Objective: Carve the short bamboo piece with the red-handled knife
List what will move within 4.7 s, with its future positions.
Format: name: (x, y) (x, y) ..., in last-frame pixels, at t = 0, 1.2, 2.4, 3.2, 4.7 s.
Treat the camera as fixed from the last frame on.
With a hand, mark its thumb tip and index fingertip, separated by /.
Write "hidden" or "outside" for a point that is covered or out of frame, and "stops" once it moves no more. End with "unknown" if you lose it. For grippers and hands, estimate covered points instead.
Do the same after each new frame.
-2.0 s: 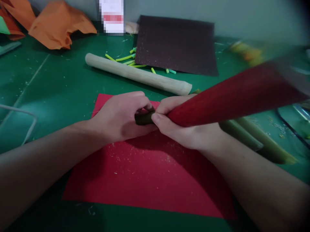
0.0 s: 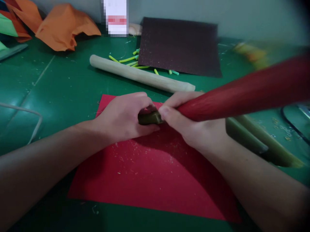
red-handled carving knife: (237, 97) (237, 95) (232, 85) (236, 89) (239, 92)

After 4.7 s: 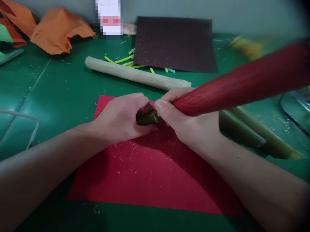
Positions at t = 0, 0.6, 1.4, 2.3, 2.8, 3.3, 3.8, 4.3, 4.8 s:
red-handled carving knife: (232, 87) (234, 86) (227, 90) (235, 87) (230, 88) (231, 90) (239, 88) (231, 87) (221, 91)
right hand: (157, 100)/(164, 113) (158, 102)/(164, 115) (155, 106)/(161, 117) (158, 101)/(165, 115) (157, 104)/(164, 116) (157, 104)/(165, 116) (159, 102)/(167, 117) (156, 103)/(164, 115) (153, 112)/(161, 121)

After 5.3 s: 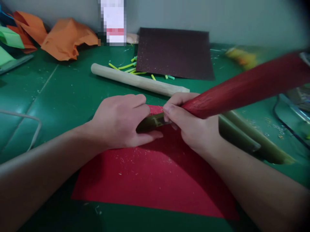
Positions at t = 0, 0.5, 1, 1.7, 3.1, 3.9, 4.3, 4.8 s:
red-handled carving knife: (235, 92) (233, 92) (226, 99) (220, 100) stops
left hand: (161, 133)/(140, 123) (164, 142)/(138, 132) (146, 122)/(135, 135) unknown

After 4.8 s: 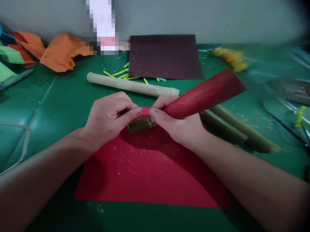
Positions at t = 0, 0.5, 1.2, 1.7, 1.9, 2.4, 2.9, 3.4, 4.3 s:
red-handled carving knife: (200, 98) (193, 98) (193, 102) (193, 102) (191, 101) (194, 102) (198, 102) (203, 100) (189, 107)
left hand: (140, 109)/(137, 116) (144, 117)/(131, 120) (149, 126)/(131, 125) (149, 125)/(131, 124) (149, 124)/(132, 125) (149, 123)/(136, 123) (150, 124)/(136, 124) (148, 124)/(144, 119) (148, 123)/(144, 119)
right hand: (149, 109)/(158, 121) (148, 110)/(154, 119) (148, 110)/(155, 120) (148, 110)/(155, 120) (147, 114)/(155, 123) (148, 113)/(156, 123) (149, 110)/(158, 122) (150, 109)/(158, 122) (146, 118)/(154, 126)

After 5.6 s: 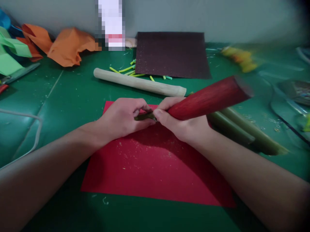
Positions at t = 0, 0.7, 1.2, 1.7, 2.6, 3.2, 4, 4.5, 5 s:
red-handled carving knife: (203, 101) (199, 99) (200, 97) (207, 94) (196, 106) (217, 85) (205, 90) (217, 86) (201, 94)
short green bamboo piece: (146, 116) (146, 116) (147, 116) (148, 116) (145, 116) (152, 115) stops
right hand: (154, 110)/(161, 119) (153, 112)/(160, 121) (154, 112)/(161, 121) (156, 107)/(164, 116) (151, 115)/(160, 124) (167, 102)/(172, 111) (162, 108)/(173, 116) (166, 103)/(173, 111) (162, 110)/(171, 118)

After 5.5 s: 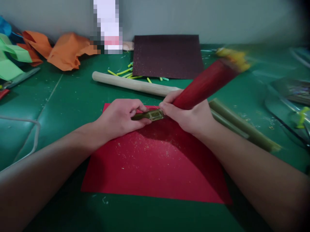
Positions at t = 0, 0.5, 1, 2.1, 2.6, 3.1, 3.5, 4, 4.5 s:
red-handled carving knife: (201, 87) (203, 88) (211, 87) (211, 83) (203, 86) (198, 90) (197, 88) (206, 85) (212, 85)
right hand: (160, 104)/(168, 111) (161, 106)/(169, 112) (163, 100)/(169, 108) (164, 97)/(169, 106) (161, 106)/(170, 112) (159, 109)/(169, 118) (159, 106)/(167, 113) (163, 103)/(169, 111) (164, 97)/(169, 106)

